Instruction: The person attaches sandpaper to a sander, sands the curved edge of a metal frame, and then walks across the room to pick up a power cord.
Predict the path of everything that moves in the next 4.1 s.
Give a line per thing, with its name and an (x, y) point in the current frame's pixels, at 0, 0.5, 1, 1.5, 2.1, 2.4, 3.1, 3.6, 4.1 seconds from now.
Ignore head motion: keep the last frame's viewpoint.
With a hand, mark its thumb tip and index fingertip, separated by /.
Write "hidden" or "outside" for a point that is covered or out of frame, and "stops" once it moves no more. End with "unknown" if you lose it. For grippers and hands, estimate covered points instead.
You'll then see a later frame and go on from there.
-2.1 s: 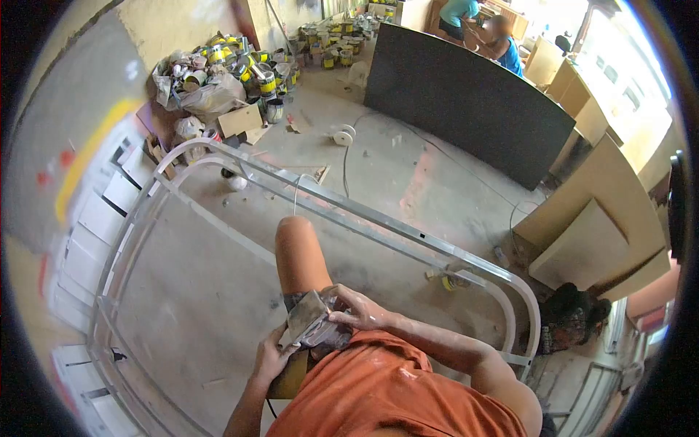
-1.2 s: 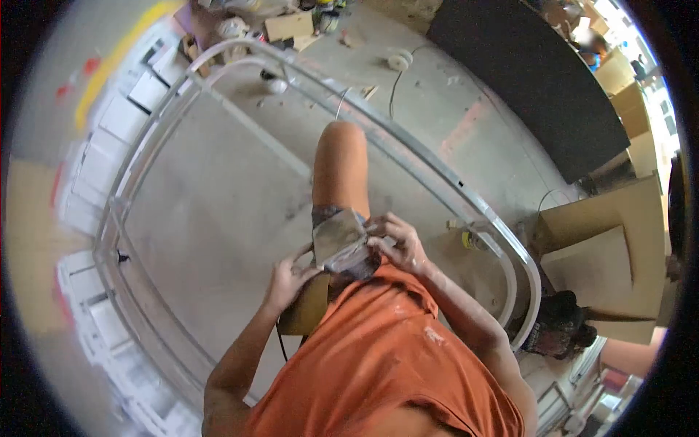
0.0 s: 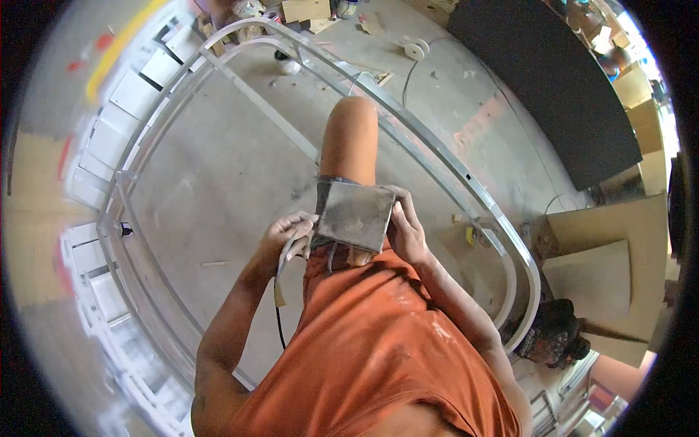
palm sander: (355, 223) (337, 239) (350, 251) (343, 258) (331, 243) (325, 240) (329, 217) (328, 221) (323, 236)
worn gray sandpaper sheet: (356, 215) (335, 234) (348, 243) (341, 249) (329, 238) (324, 233) (327, 206) (327, 212) (321, 226)
yellow-backed sandpaper sheet: (284, 268) (288, 284) (283, 279) (282, 279) (277, 270) (282, 283) (294, 270) (295, 273) (286, 284)
left hand: (309, 217)/(319, 220) (301, 230)/(307, 211) (307, 237)/(334, 211) (304, 242)/(327, 222) (294, 238)/(293, 211) (301, 248)/(289, 232) (317, 239)/(294, 216) (317, 247)/(290, 234) (306, 254)/(299, 246)
right hand: (394, 200)/(382, 188) (365, 224)/(343, 198) (381, 232)/(345, 205) (372, 236)/(337, 222) (368, 225)/(362, 198) (366, 253)/(357, 235) (343, 236)/(351, 204) (350, 241)/(358, 221) (356, 254)/(369, 233)

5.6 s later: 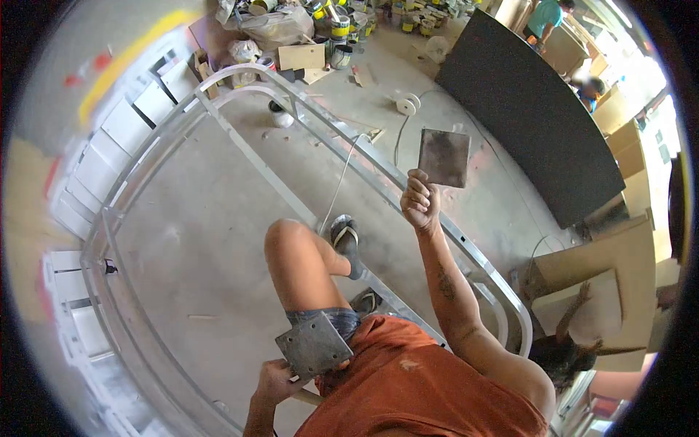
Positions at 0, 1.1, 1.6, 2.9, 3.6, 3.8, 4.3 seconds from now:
palm sander: (313, 346) (314, 351) (316, 339) (356, 319) (367, 343) (363, 341) (364, 349)
yellow-backed sandpaper sheet: (307, 397) hidden (254, 303) (383, 241) (379, 265) (392, 270) (363, 282)
left hand: (311, 374)/(306, 365) (305, 381)/(298, 376) (217, 243)/(234, 261) (324, 306)/(324, 294) (346, 332)/(343, 304) (339, 336)/(337, 312) (341, 339)/(329, 304)
right hand: (422, 175)/(427, 174) (318, 156)/(312, 157) (369, 214)/(359, 204) (379, 274)/(372, 259) (392, 299)/(387, 292) (407, 292)/(400, 278) (379, 312)/(369, 298)

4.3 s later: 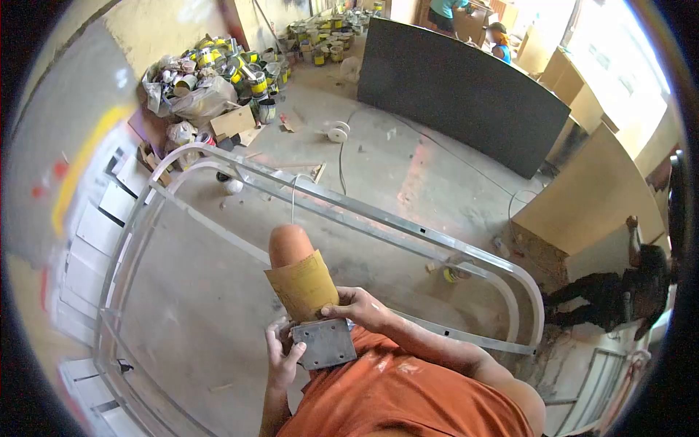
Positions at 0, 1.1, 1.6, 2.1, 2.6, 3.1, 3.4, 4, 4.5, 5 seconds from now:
yellow-backed sandpaper sheet: (304, 287) (316, 302) (318, 305) (320, 306) (319, 303) (318, 305) (317, 304) (322, 306) stops
left hand: (303, 341)/(285, 315) (296, 326)/(293, 328) (293, 335)/(294, 335) stops
right hand: (324, 307)/(317, 300) (346, 317)/(349, 312) (349, 317)/(350, 319) (353, 315)/(354, 317) (354, 319)/(351, 316) (355, 322)/(350, 318) (355, 322)/(349, 320) (355, 321)/(350, 317) (356, 322)/(356, 319) (360, 324)/(355, 320)

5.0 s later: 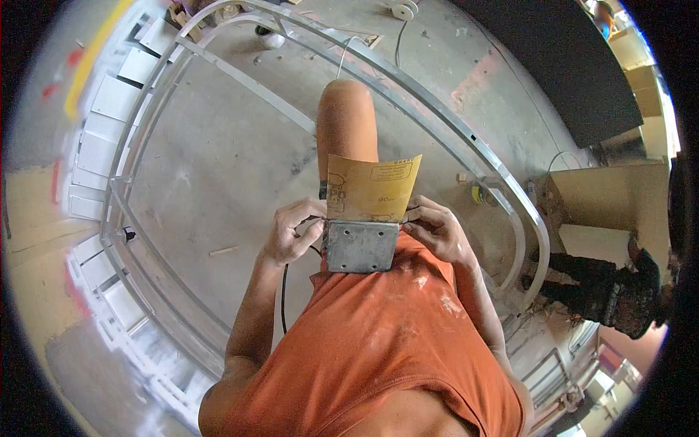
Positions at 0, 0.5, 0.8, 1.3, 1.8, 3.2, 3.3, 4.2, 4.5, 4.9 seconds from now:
left hand: (320, 219)/(327, 216) (324, 217)/(328, 213) (324, 218)/(328, 213) (325, 218)/(326, 212) (328, 228)/(324, 224) (324, 227)/(322, 223) (323, 226)/(321, 222) (334, 240)/(320, 229) (337, 240)/(323, 230) (344, 222)/(353, 191)
right hand: (405, 225)/(402, 218) (404, 224)/(401, 217) (403, 225)/(402, 219) (409, 227)/(407, 223) (401, 239)/(405, 221) (406, 233)/(402, 225) (406, 230)/(403, 224) (393, 254)/(403, 225) (394, 250)/(402, 229) (402, 220)/(401, 189)

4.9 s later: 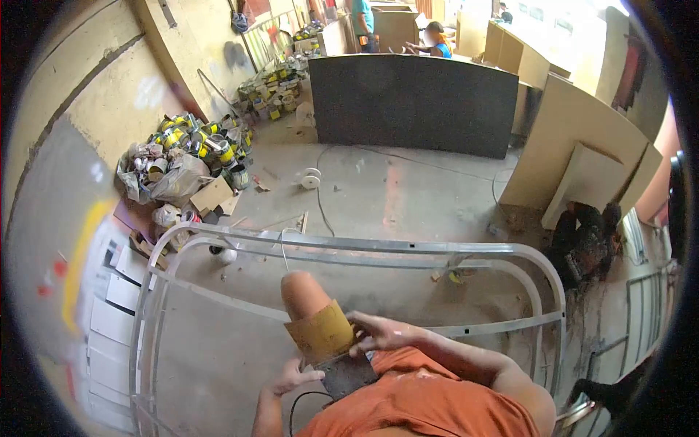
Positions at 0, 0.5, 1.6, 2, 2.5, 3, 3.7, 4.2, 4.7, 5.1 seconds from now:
yellow-backed sandpaper sheet: (321, 332) (342, 370) (335, 357) (335, 355) (338, 359) (338, 357) (332, 358) (335, 356) (338, 357) (342, 355)
left hand: (322, 367)/(320, 346) (316, 378)/(322, 357) (330, 375)/(327, 354) (331, 370)/(328, 355) (331, 376)/(328, 362) (333, 372)/(331, 361) (325, 367)/(322, 355) (327, 368)/(324, 356) (336, 363)/(332, 353) (335, 363)/(334, 354)
right hand: (352, 346)/(343, 328) (375, 374)/(348, 362) (360, 353)/(342, 348) (354, 349)/(341, 344) (362, 354)/(349, 352) (361, 349)/(350, 346) (350, 353)/(338, 344) (351, 355)/(340, 346) (350, 354)/(340, 347) (356, 351)/(345, 345)

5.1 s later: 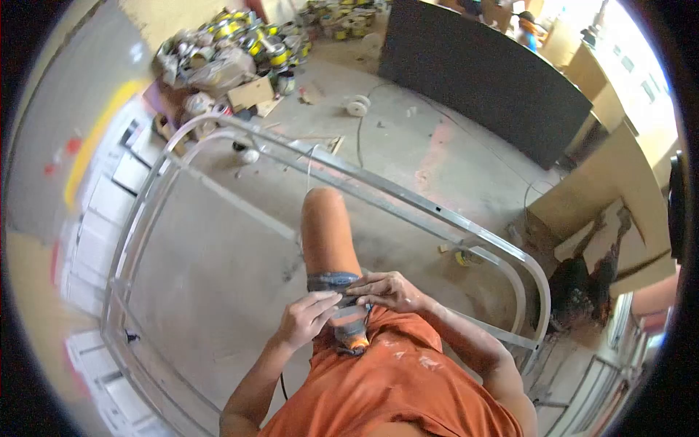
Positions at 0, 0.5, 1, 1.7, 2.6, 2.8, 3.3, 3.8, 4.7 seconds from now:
left hand: (334, 306)/(337, 295) (329, 309)/(334, 299) (327, 310)/(332, 297) (325, 308)/(331, 292) (331, 301)/(332, 293) (336, 297)/(332, 293) (337, 297)/(348, 278) (334, 299)/(349, 279) (344, 303)/(346, 291)
right hand: (361, 300)/(351, 289) (353, 308)/(348, 301) (362, 303)/(350, 293) (368, 291)/(351, 278) (365, 297)/(358, 289) (364, 300)/(355, 286) (366, 304)/(365, 306) (359, 306)/(357, 304) (371, 315)/(353, 287)

